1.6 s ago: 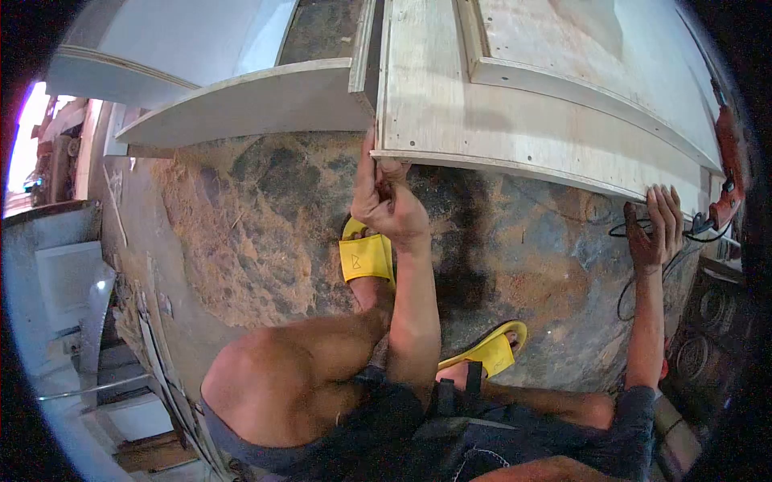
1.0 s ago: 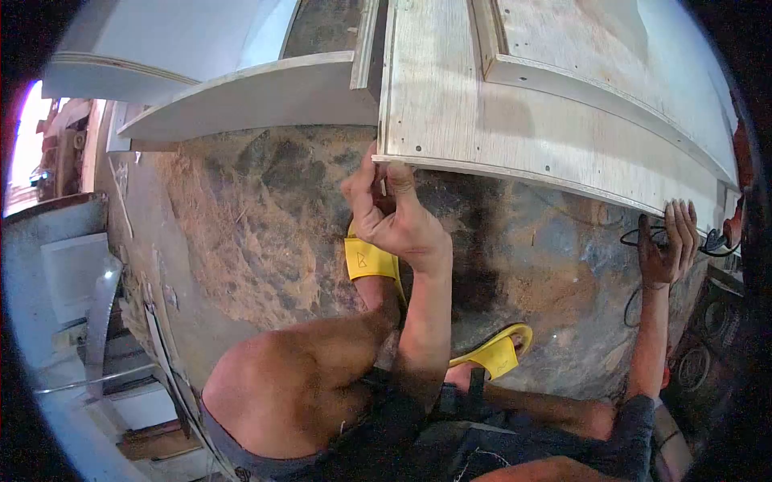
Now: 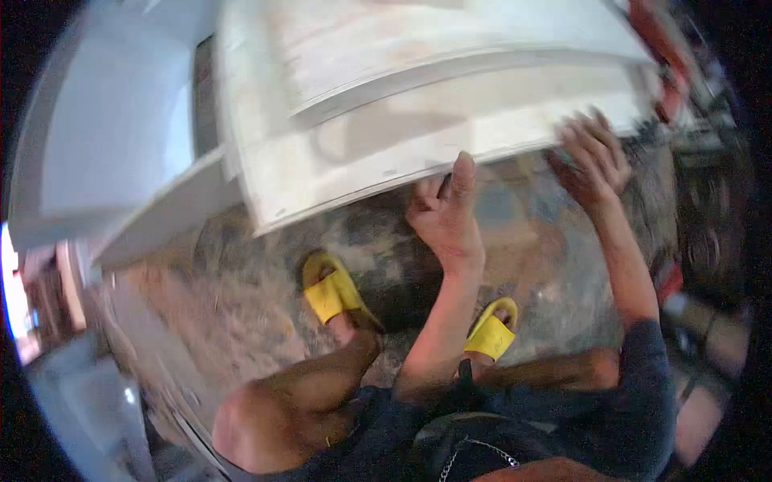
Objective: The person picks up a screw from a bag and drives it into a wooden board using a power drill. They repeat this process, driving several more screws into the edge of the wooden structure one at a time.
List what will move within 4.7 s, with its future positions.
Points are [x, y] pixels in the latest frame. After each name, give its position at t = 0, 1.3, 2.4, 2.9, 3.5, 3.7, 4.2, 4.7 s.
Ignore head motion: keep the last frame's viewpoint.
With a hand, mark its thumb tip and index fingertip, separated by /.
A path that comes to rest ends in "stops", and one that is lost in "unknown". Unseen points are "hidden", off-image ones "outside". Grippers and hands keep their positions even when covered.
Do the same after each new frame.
small dark screw: hidden hidden [639, 115] [657, 177] [658, 205] [658, 186] [664, 181] [666, 125]
left hand: [455, 161]/[442, 149] [525, 132]/[491, 131] [533, 128]/[508, 137] [551, 127]/[524, 126] [548, 125]/[518, 129] [552, 127]/[535, 130] [663, 185]/[652, 166] [664, 119]/[662, 118]
right hand: [556, 143]/[563, 127] outside [656, 110]/[643, 102] [665, 187]/[660, 172] [667, 211]/[662, 198] [666, 194]/[661, 180] [676, 192]/[680, 180] [672, 81]/[678, 93]

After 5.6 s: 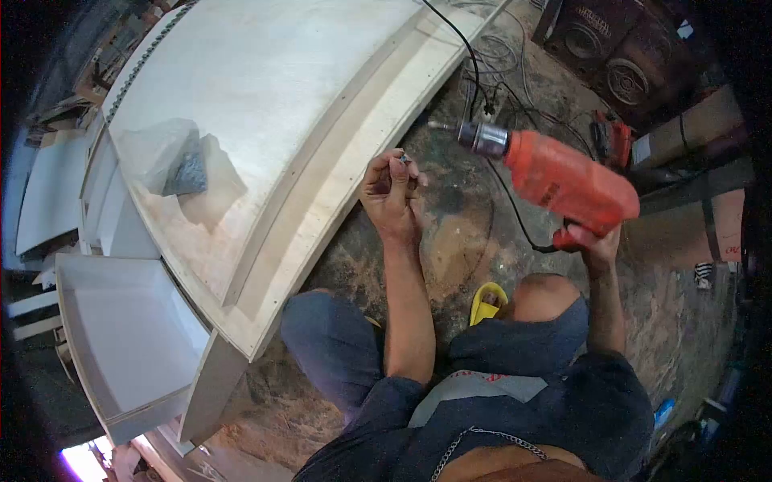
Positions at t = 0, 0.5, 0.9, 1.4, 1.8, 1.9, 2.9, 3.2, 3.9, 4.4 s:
orange power drill: [561, 178] [552, 211] [549, 220] [538, 207] [530, 210] [522, 212] [471, 241] [476, 241] [453, 241] [451, 260]
small dark screw: [403, 158] [417, 158] [421, 169] [405, 160] [406, 161] [397, 171] [357, 214] [361, 211] stops
left hand: [397, 157]/[401, 150] [411, 159]/[414, 151] [426, 163]/[426, 162] [432, 182]/[421, 144] [316, 235]/[323, 223] [313, 227]/[320, 220] [316, 226]/[323, 221] [315, 226]/[321, 221] [318, 225]/[321, 225] [322, 213]/[323, 216]
right hand: [572, 223]/[591, 186] [563, 254]/[585, 212] [563, 262]/[587, 210] [552, 250]/[563, 218] [540, 252]/[547, 216] [535, 251]/[542, 216] [495, 270]/[506, 235] [493, 271]/[508, 237] [511, 252]/[497, 224] [473, 296]/[493, 246]

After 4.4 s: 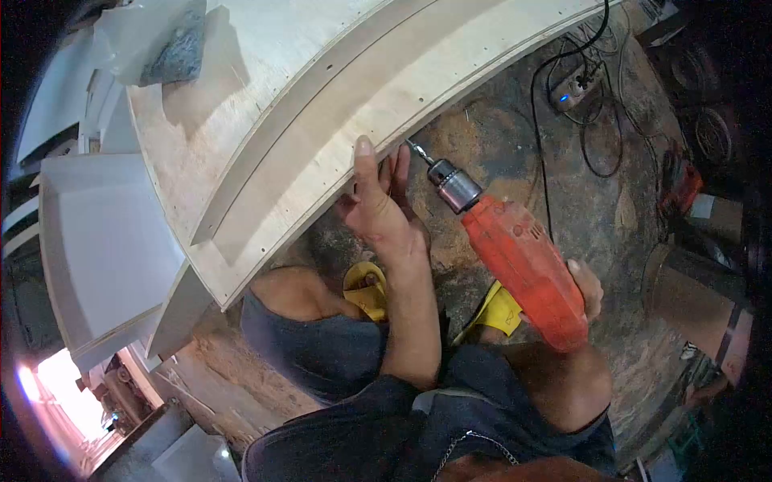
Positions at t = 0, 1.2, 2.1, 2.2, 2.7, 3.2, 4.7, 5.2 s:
orange power drill: [516, 261] [507, 263] [496, 256] [496, 259] [500, 258] [492, 260] [477, 295] [406, 352]
left hand: [360, 141]/[359, 143] [364, 137]/[367, 139] [363, 143]/[365, 145] [363, 142]/[367, 143] [359, 143]/[368, 143] [357, 145]/[377, 138] [240, 302]/[242, 279] [218, 310]/[219, 270]
right hand: [517, 305]/[569, 264] [524, 298]/[560, 261] [535, 275]/[547, 250] [538, 271]/[548, 254] [540, 281]/[553, 275] [535, 278]/[545, 271] [398, 380]/[407, 372] [417, 420]/[454, 385]

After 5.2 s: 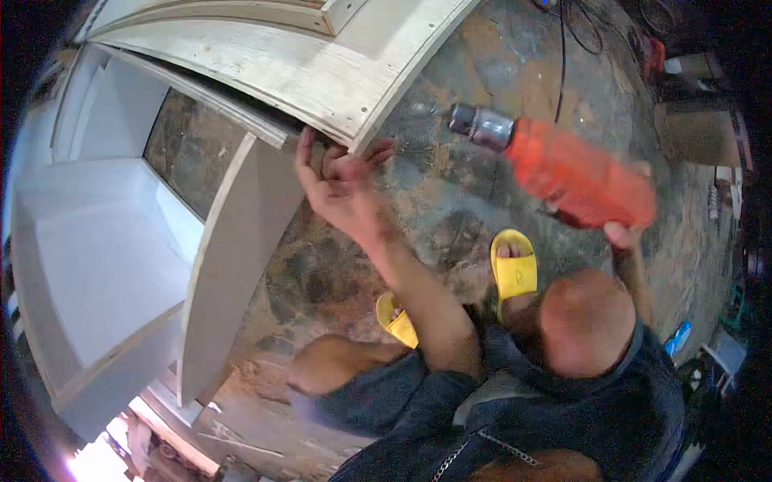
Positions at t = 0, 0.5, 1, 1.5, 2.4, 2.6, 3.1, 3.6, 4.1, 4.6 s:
orange power drill: [569, 172] [504, 197] [493, 208] [499, 215] [494, 215] stops
small dark screw: hidden [344, 133] [372, 130] [361, 135] [360, 136] [358, 136] [373, 131] [371, 137] stops
left hand: [341, 151]/[311, 129] [349, 108]/[345, 112] [341, 110]/[347, 117] [327, 93]/[335, 87] [328, 102]/[338, 92] [329, 98]/[338, 90] [289, 73]/[311, 60] [292, 98]/[300, 73] stops
right hand: [622, 235]/[628, 176] [528, 244]/[554, 189] [513, 254]/[540, 203] [508, 255]/[542, 202] [506, 256]/[538, 203] [515, 246]/[540, 202] [527, 227]/[536, 204] [527, 225]/[532, 206] [525, 225]/[527, 198] [527, 227]/[530, 204]

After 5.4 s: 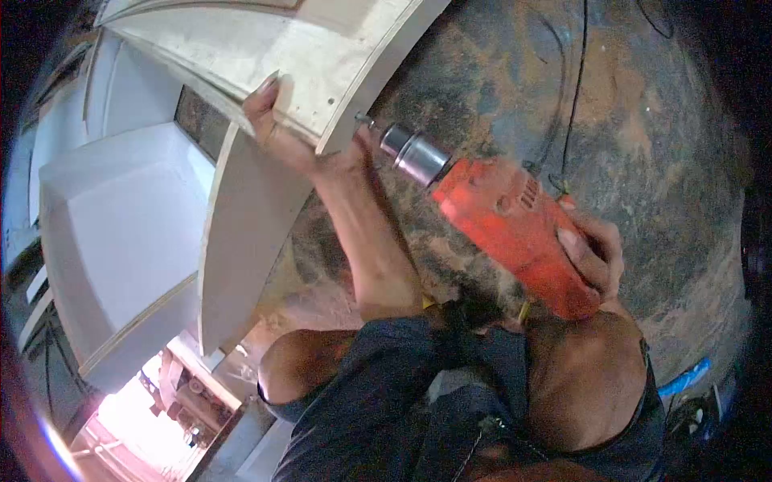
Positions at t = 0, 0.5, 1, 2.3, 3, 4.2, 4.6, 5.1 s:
orange power drill: [507, 227] [638, 202] [673, 212] [667, 213] [586, 224] [521, 230] [537, 231] [532, 226]
left hand: [265, 81]/[266, 53] [244, 127]/[270, 59] [353, 106]/[284, 113] [341, 223]/[365, 198] [560, 133]/[544, 122] [385, 169]/[447, 154] [50, 292]/[46, 211] [313, 314]/[342, 247]
right hand: [550, 246]/[559, 220] [639, 247]/[665, 214] [674, 258]/[685, 235] [682, 259]/[677, 223] [597, 277]/[604, 195] [554, 248]/[559, 235] [580, 267]/[594, 225] [574, 266]/[598, 209]

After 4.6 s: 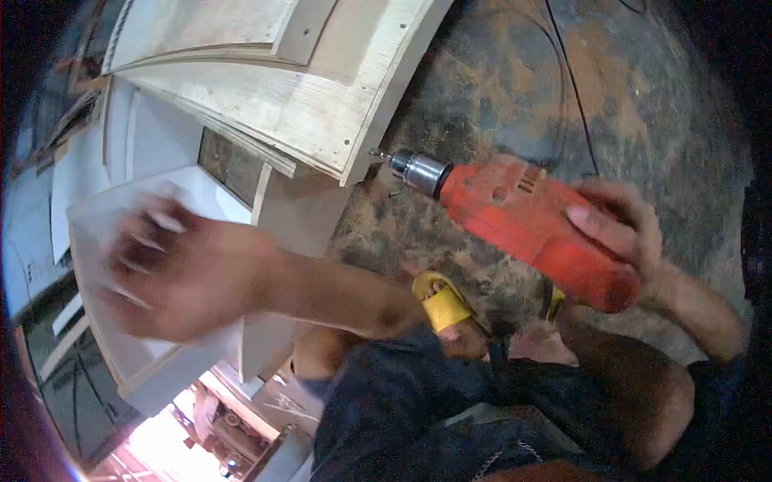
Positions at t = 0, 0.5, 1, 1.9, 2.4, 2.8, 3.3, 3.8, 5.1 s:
orange power drill: [528, 227] [526, 224] [521, 236] [516, 236] [527, 238] [526, 241] [531, 225] [624, 187] [619, 180]
left hand: [114, 304]/[112, 237] [350, 318]/[371, 262] [457, 191]/[468, 174] [418, 180]/[453, 170] [436, 173]/[465, 168] [441, 179]/[465, 179] [440, 180]/[475, 136] [358, 179]/[381, 143] [389, 166]/[405, 154]
right hand: [575, 252]/[572, 211] [570, 252]/[578, 198] [572, 334]/[556, 170] [563, 262]/[602, 188] [581, 228]/[599, 203] [545, 281]/[578, 212] [553, 277]/[560, 197] [660, 257]/[645, 207] [651, 234]/[641, 186]

